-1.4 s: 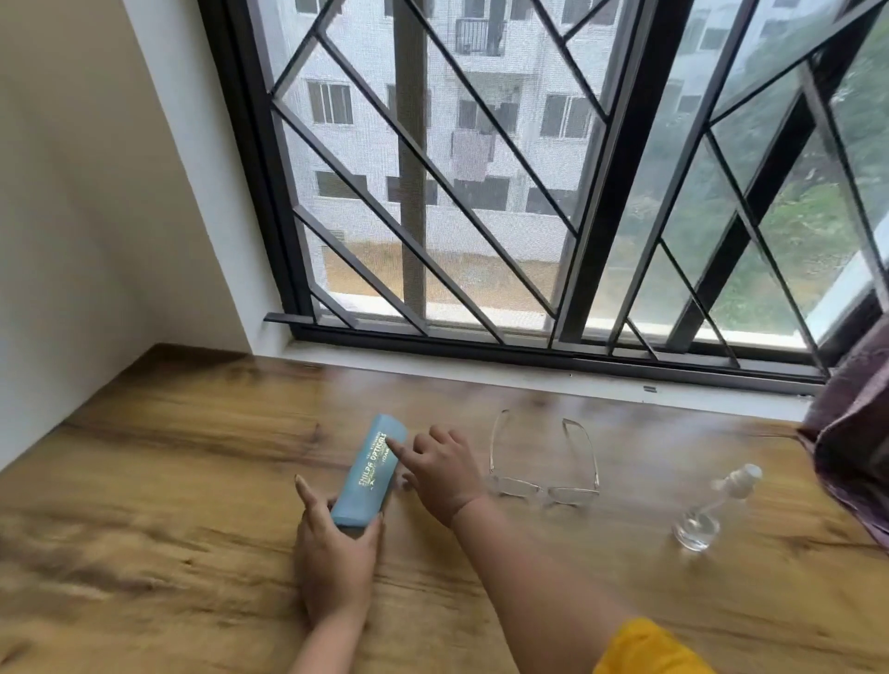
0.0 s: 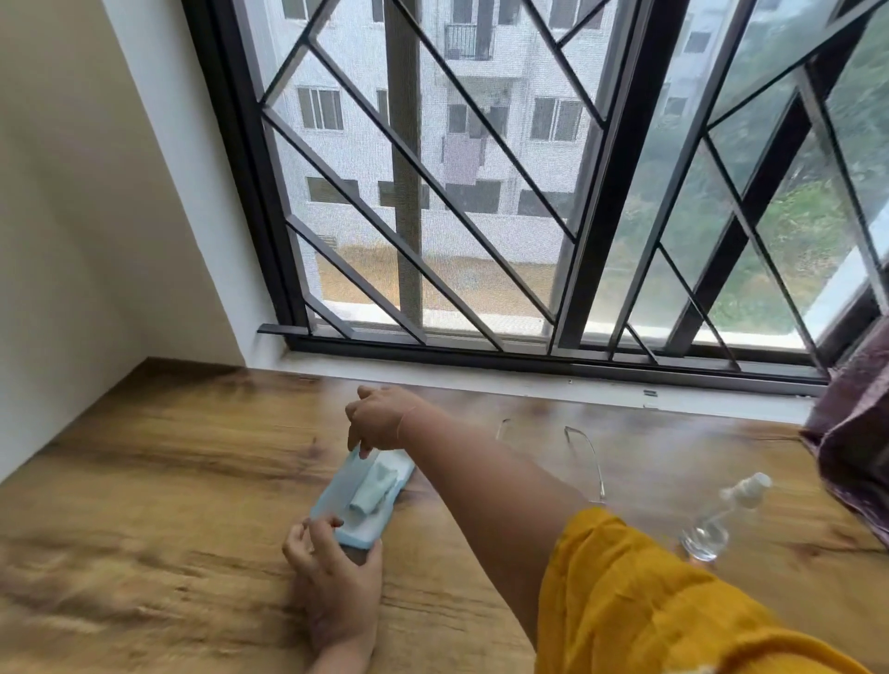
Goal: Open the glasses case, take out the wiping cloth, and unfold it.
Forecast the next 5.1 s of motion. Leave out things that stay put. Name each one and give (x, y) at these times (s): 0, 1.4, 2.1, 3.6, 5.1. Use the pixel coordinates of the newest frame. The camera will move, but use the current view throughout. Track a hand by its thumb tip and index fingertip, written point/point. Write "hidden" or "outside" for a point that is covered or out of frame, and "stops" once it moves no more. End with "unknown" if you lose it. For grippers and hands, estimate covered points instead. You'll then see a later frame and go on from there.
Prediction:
pale green wiping cloth: (374, 488) (371, 479) (495, 460) (555, 492) (566, 452)
left hand: (382, 556)/(343, 526) (382, 554)/(335, 517) (379, 556)/(342, 528) (527, 466)/(532, 434) (557, 453)/(542, 401)
right hand: (359, 449)/(347, 440) (356, 528)/(368, 521) (505, 460)/(506, 462) (575, 469)/(575, 472) (580, 448)/(575, 462)

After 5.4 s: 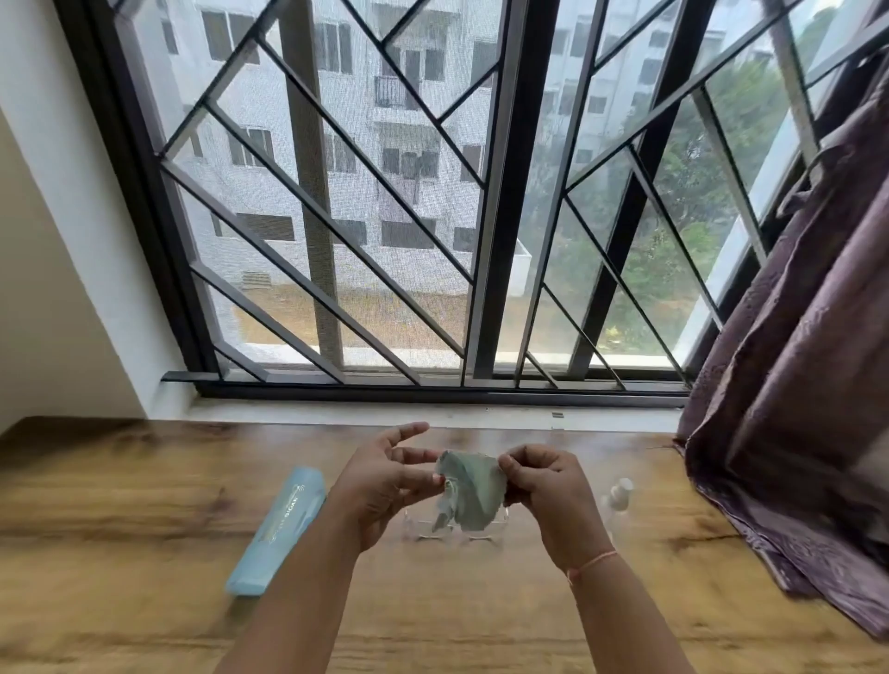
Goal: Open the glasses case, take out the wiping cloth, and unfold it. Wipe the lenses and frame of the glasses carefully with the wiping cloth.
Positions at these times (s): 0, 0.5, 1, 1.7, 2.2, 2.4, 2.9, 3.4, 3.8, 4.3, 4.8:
pale green wiping cloth: (469, 491) (514, 519) (493, 481) (509, 488) (550, 466) (548, 470) (547, 470) (547, 470) (494, 479) (471, 431) (468, 409)
clear-framed eyeglasses: (456, 529) (456, 529) (456, 529) (456, 529) (456, 529) (456, 529) (454, 518) (462, 441) (479, 405) (520, 418) (500, 398)
left hand: (438, 489)/(434, 433) (496, 500)/(498, 463) (490, 443)/(491, 445) (516, 403)/(508, 412) (382, 511)/(404, 469) (383, 535)/(407, 510) (403, 526)/(411, 527) (413, 442)/(417, 436) (418, 414)/(423, 400) (457, 415)/(458, 409) (435, 404)/(435, 386)
right hand: (497, 461)/(494, 476) (499, 458)/(494, 474) (539, 429)/(542, 447) (519, 469)/(497, 432) (560, 460)/(532, 436) (551, 461)/(536, 447) (548, 463)/(533, 450) (552, 460)/(520, 438) (499, 473)/(488, 442) (452, 427)/(461, 413) (465, 417)/(455, 387)

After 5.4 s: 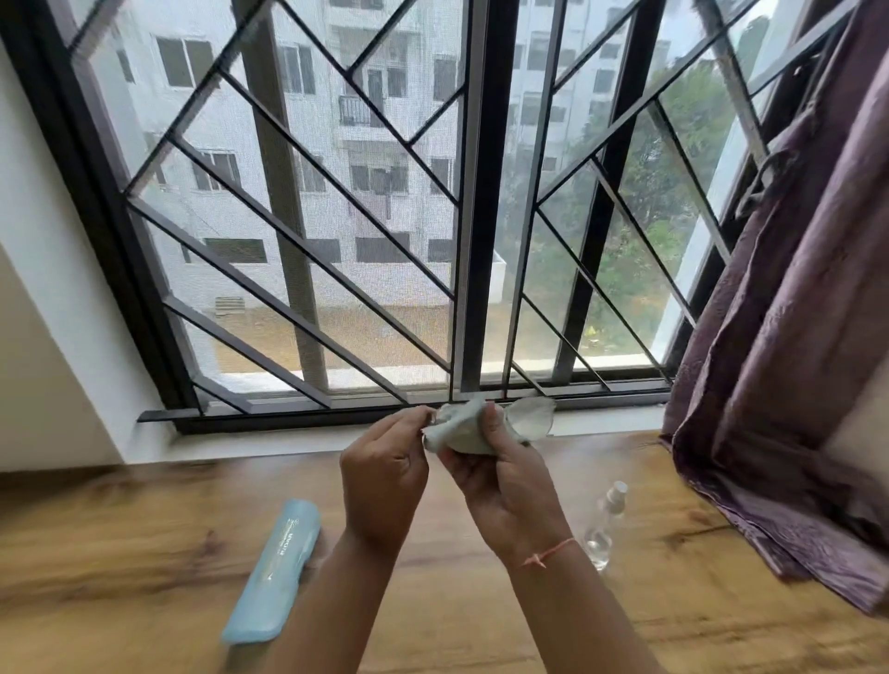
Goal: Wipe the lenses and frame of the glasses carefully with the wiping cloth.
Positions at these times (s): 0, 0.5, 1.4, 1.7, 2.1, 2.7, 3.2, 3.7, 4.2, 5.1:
pale green wiping cloth: (463, 428) (457, 424) (500, 465) (518, 452) (506, 435) (512, 427) (515, 408) (507, 424) (547, 447) (509, 455)
clear-framed eyeglasses: (497, 418) (501, 423) (457, 401) (471, 410) (472, 419) (470, 413) (474, 414) (473, 417) (460, 404) (459, 366)
left hand: (416, 428)/(435, 407) (425, 433)/(439, 417) (382, 410)/(389, 398) (393, 419)/(399, 401) (394, 426)/(404, 406) (388, 415)/(399, 396) (398, 408)/(409, 394) (388, 412)/(402, 396) (373, 405)/(376, 385) (468, 445)/(469, 427)
right hand: (482, 404)/(455, 403) (455, 409)/(446, 408) (510, 500)/(487, 441) (521, 454)/(502, 424) (493, 431)/(496, 414) (509, 434)/(499, 410) (548, 380)/(515, 403) (498, 428)/(496, 419) (564, 419)/(540, 427) (494, 437)/(479, 420)

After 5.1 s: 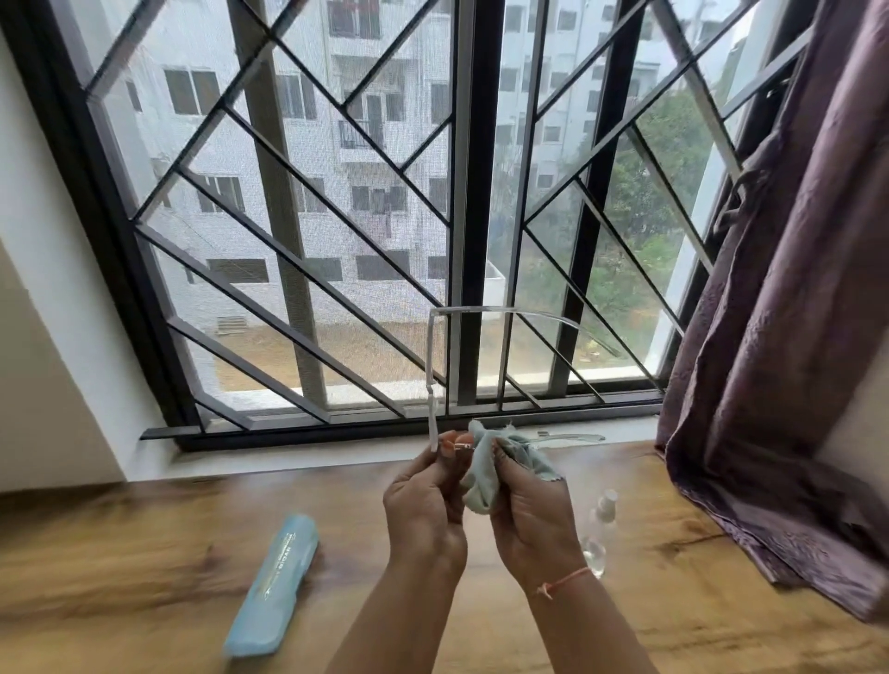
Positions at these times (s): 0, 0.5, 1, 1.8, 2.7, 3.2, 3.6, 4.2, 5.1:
pale green wiping cloth: (497, 463) (543, 458) (552, 442) (507, 525) (419, 411) (416, 383) (400, 417) (415, 415) (403, 391)
clear-framed eyeglasses: (447, 378) (457, 417) (453, 448) (436, 411) (461, 384) (465, 383) (471, 414) (459, 390) (473, 391)
left hand: (459, 455)/(460, 437) (361, 417)/(361, 398) (377, 417)/(391, 393) (365, 413)/(372, 399) (383, 402)/(388, 395) (380, 396)/(385, 386) (366, 401)/(384, 391) (359, 394)/(373, 387) (363, 393)/(382, 383)
right hand: (482, 446)/(469, 430) (523, 439)/(524, 453) (535, 438)/(530, 447) (518, 537)/(494, 528) (426, 409)/(410, 390) (430, 399)/(423, 382) (403, 429)/(394, 429) (410, 430)/(403, 429) (401, 394)/(399, 397)

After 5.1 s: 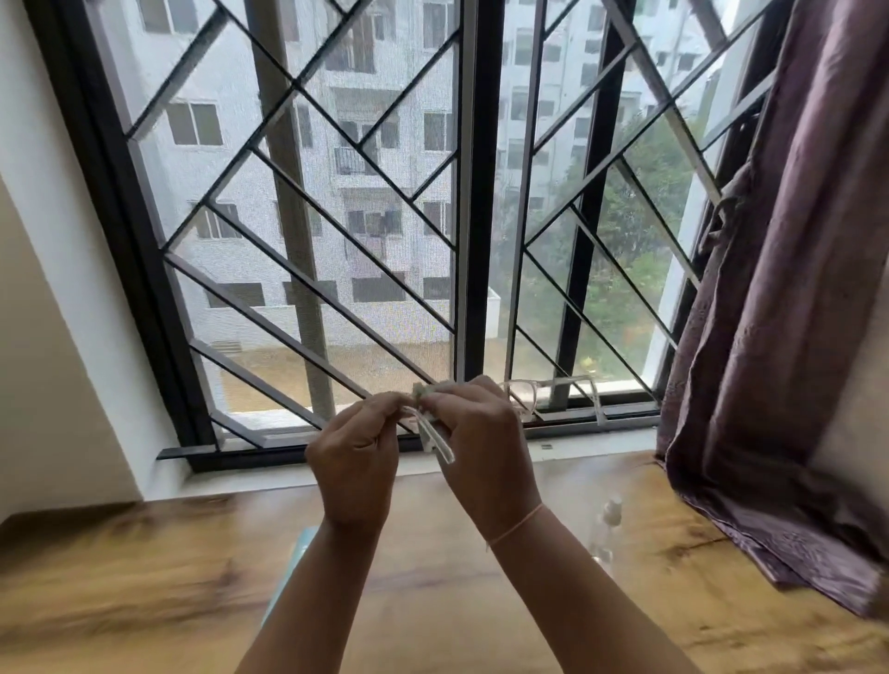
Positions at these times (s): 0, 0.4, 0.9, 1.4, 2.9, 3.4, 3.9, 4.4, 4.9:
pale green wiping cloth: (425, 400) (439, 453) (532, 433) (498, 420) (478, 408) (479, 394) (458, 414) (483, 421) (473, 432)
clear-framed eyeglasses: (489, 399) (469, 403) (463, 411) (457, 419) (461, 416) (454, 409) (460, 416) (455, 432) (456, 430)
left hand: (390, 402)/(405, 393) (389, 400)/(401, 394) (379, 399)/(393, 392) (370, 404)/(385, 397) (376, 408)/(387, 404) (367, 406)/(376, 402) (376, 411)/(384, 402) (372, 419)/(380, 413) (377, 425)/(383, 418)
right hand: (423, 403)/(422, 406) (454, 467)/(445, 458) (543, 457)/(539, 431) (512, 457)/(503, 416) (477, 428)/(463, 410) (506, 406)/(491, 388) (485, 444)/(464, 417) (500, 457)/(490, 423) (471, 469)/(461, 437)

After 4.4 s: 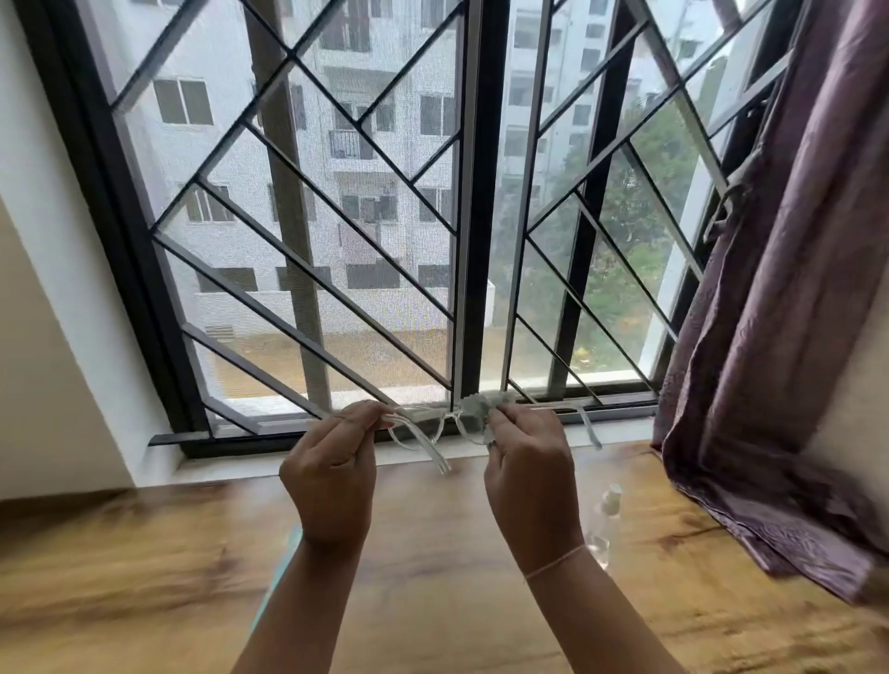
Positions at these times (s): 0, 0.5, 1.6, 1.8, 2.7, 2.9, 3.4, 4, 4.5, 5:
pale green wiping cloth: (486, 410) (476, 421) (455, 430) (454, 421) (556, 431) (530, 406) (516, 419) (461, 426) (558, 444) (490, 437)
clear-framed eyeglasses: (458, 421) (459, 420) (452, 416) (451, 410) (446, 411) (444, 414) (425, 404) (435, 395) (431, 397) (459, 410)
left hand: (374, 407)/(382, 401) (378, 414)/(384, 407) (440, 423)/(443, 428) (436, 420)/(444, 422) (425, 420)/(417, 418) (435, 419)/(428, 417) (415, 417)/(415, 415) (429, 412)/(428, 410) (406, 414)/(404, 412) (453, 443)/(452, 438)
right hand: (503, 446)/(493, 412) (474, 458)/(464, 426) (459, 433)/(454, 414) (464, 426)/(457, 410) (551, 437)/(556, 422) (541, 407)/(545, 386) (535, 428)/(523, 406) (479, 413)/(462, 399) (553, 455)/(557, 438) (486, 442)/(479, 442)

